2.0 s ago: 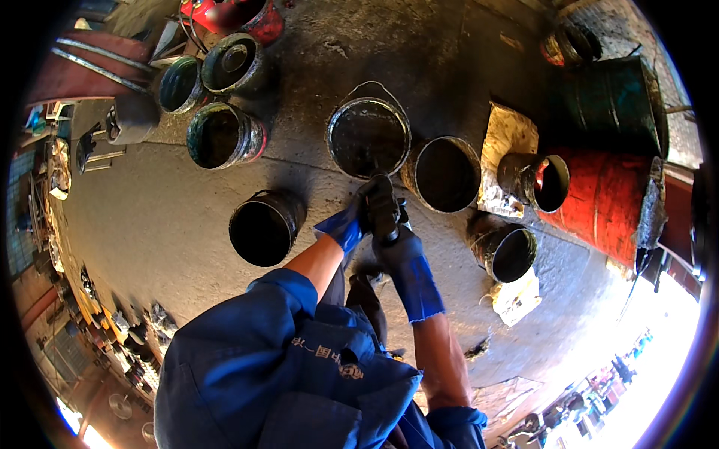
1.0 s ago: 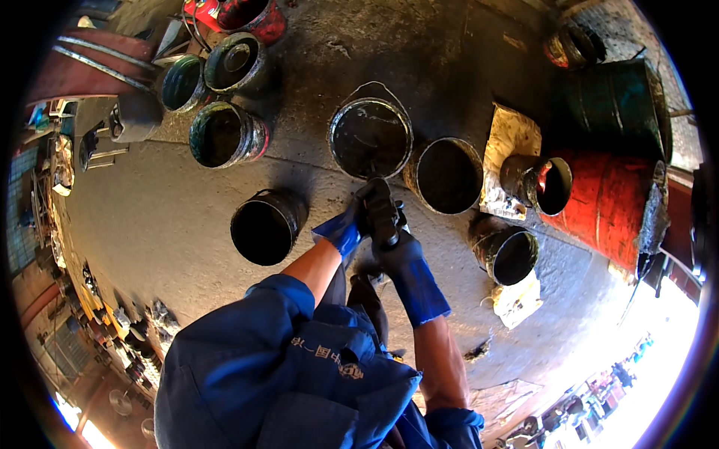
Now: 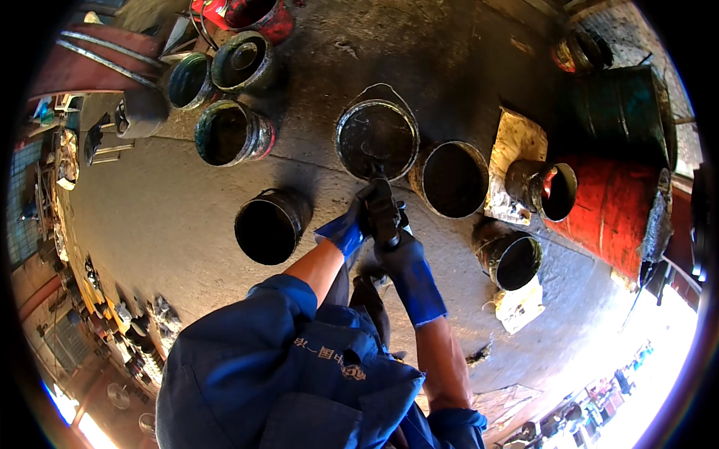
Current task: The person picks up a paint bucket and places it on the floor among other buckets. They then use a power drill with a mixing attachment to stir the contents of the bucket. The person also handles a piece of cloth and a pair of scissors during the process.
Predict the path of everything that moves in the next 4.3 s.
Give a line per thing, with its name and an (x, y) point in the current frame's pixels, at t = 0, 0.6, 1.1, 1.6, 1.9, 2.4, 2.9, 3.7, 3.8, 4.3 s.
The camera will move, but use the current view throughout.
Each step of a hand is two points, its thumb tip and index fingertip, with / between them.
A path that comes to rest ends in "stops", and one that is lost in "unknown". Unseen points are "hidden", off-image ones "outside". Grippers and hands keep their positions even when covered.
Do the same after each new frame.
left hand: (375, 183)/(371, 201) (377, 181)/(372, 198) (380, 182)/(373, 197) (379, 184)/(373, 199) (378, 185)/(373, 198) (377, 191)/(375, 204) (381, 201)/(382, 212) (387, 180)/(383, 194) (384, 180)/(380, 194) (380, 179)/(376, 191)
right hand: (375, 242)/(381, 236) (381, 239)/(386, 237) (380, 241)/(387, 239) (377, 243)/(385, 233) (379, 240)/(385, 235) (385, 243)/(391, 243) (393, 242)/(391, 230) (382, 221)/(385, 207) (386, 222)/(388, 208) (386, 230)/(386, 219)

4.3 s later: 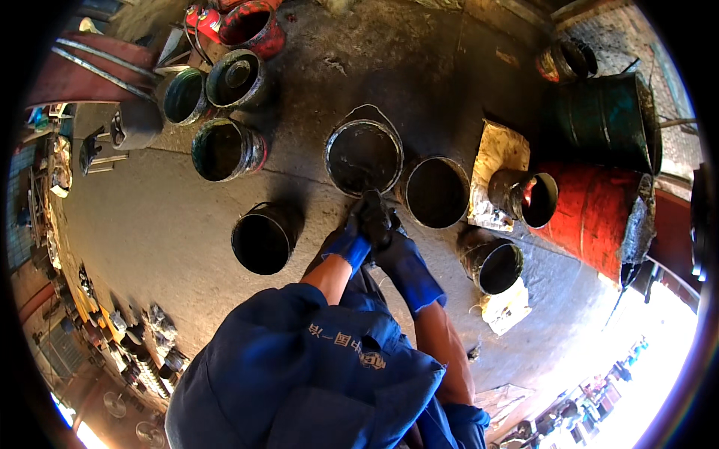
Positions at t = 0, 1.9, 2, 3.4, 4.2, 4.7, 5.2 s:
left hand: (367, 196)/(363, 207) (367, 189)/(365, 204) (369, 190)/(366, 205) (351, 196)/(349, 207) (352, 193)/(352, 209) (353, 195)/(357, 209) (367, 197)/(365, 203)
right hand: (373, 243)/(372, 232) (368, 236)/(368, 224) (368, 236)/(368, 223) (357, 243)/(353, 234) (362, 241)/(360, 229) (369, 247)/(374, 240) (374, 246)/(376, 235)

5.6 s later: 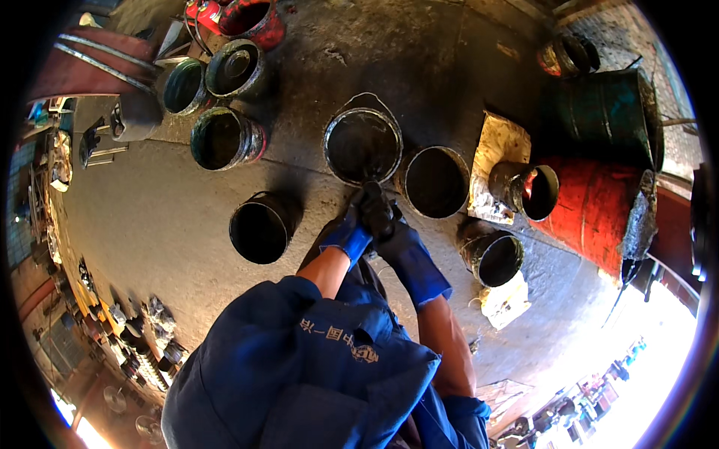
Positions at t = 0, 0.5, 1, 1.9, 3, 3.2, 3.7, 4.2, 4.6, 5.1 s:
left hand: (368, 190)/(364, 199) (364, 187)/(362, 198) (358, 187)/(354, 198) (357, 180)/(357, 193) (359, 187)/(361, 188) (363, 186)/(363, 195) (360, 184)/(359, 205) (363, 193)/(357, 199) (361, 187)/(356, 198) (359, 184)/(354, 197)
right hand: (371, 236)/(369, 216) (367, 238)/(374, 229) stops

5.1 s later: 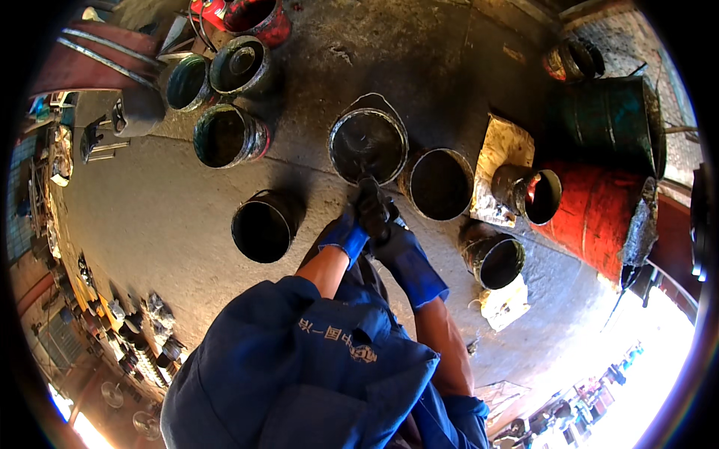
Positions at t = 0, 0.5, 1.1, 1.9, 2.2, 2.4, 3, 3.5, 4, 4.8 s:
left hand: (366, 186)/(360, 199) (366, 185)/(363, 194) (375, 190)/(369, 200) (367, 192)/(366, 212) (370, 199)/(368, 207) (372, 196)/(370, 206) (376, 196)/(372, 204) (378, 189)/(374, 199) (375, 182)/(371, 193) (365, 177)/(361, 188)

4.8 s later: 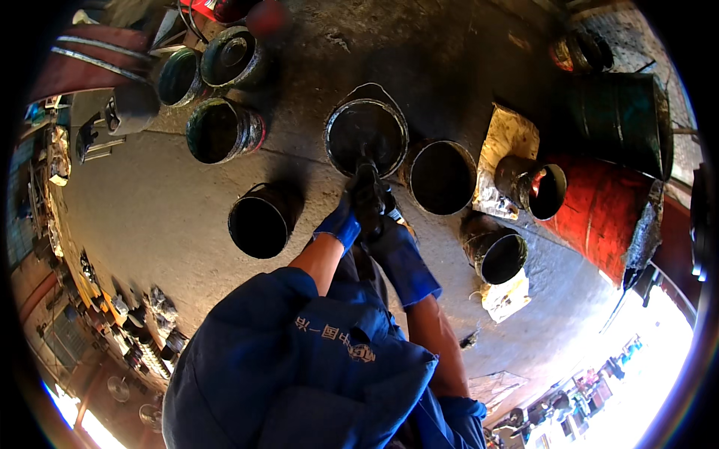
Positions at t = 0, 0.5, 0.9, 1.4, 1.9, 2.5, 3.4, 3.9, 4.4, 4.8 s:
black power drill with mixing attachment: (368, 196) (365, 198) (361, 204) (362, 207) (366, 207) (362, 210) (371, 209) (376, 210) stops
left hand: (361, 174)/(357, 186) (359, 175)/(356, 188) (356, 179)/(354, 192) (354, 182)/(356, 195) (354, 182)/(352, 199) (352, 191)/(355, 196) (362, 183)/(362, 194) (369, 182)/(366, 195) stops

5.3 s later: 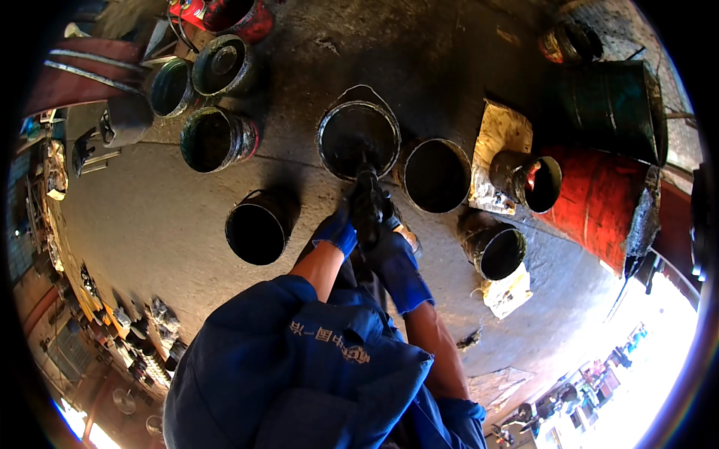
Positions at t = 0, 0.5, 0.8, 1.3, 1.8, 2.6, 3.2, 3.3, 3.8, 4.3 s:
black power drill with mixing attachment: (368, 204) (363, 202) (361, 202) (358, 201) (352, 201) (349, 208) (351, 209) (351, 210) (348, 212) (355, 215)
left hand: (357, 180)/(366, 187) (351, 179)/(362, 182) (355, 176)/(351, 194) (352, 175)/(352, 188) (349, 176)/(351, 190) (341, 184)/(349, 189) (339, 188)/(354, 183) (339, 188)/(354, 181) (335, 192)/(348, 190) (342, 190)/(362, 187)
right hand: (364, 238)/(371, 232) (361, 240)/(369, 232) (360, 240)/(367, 231) (357, 240)/(365, 230) (356, 242)/(361, 233) (352, 250)/(357, 238) unknown

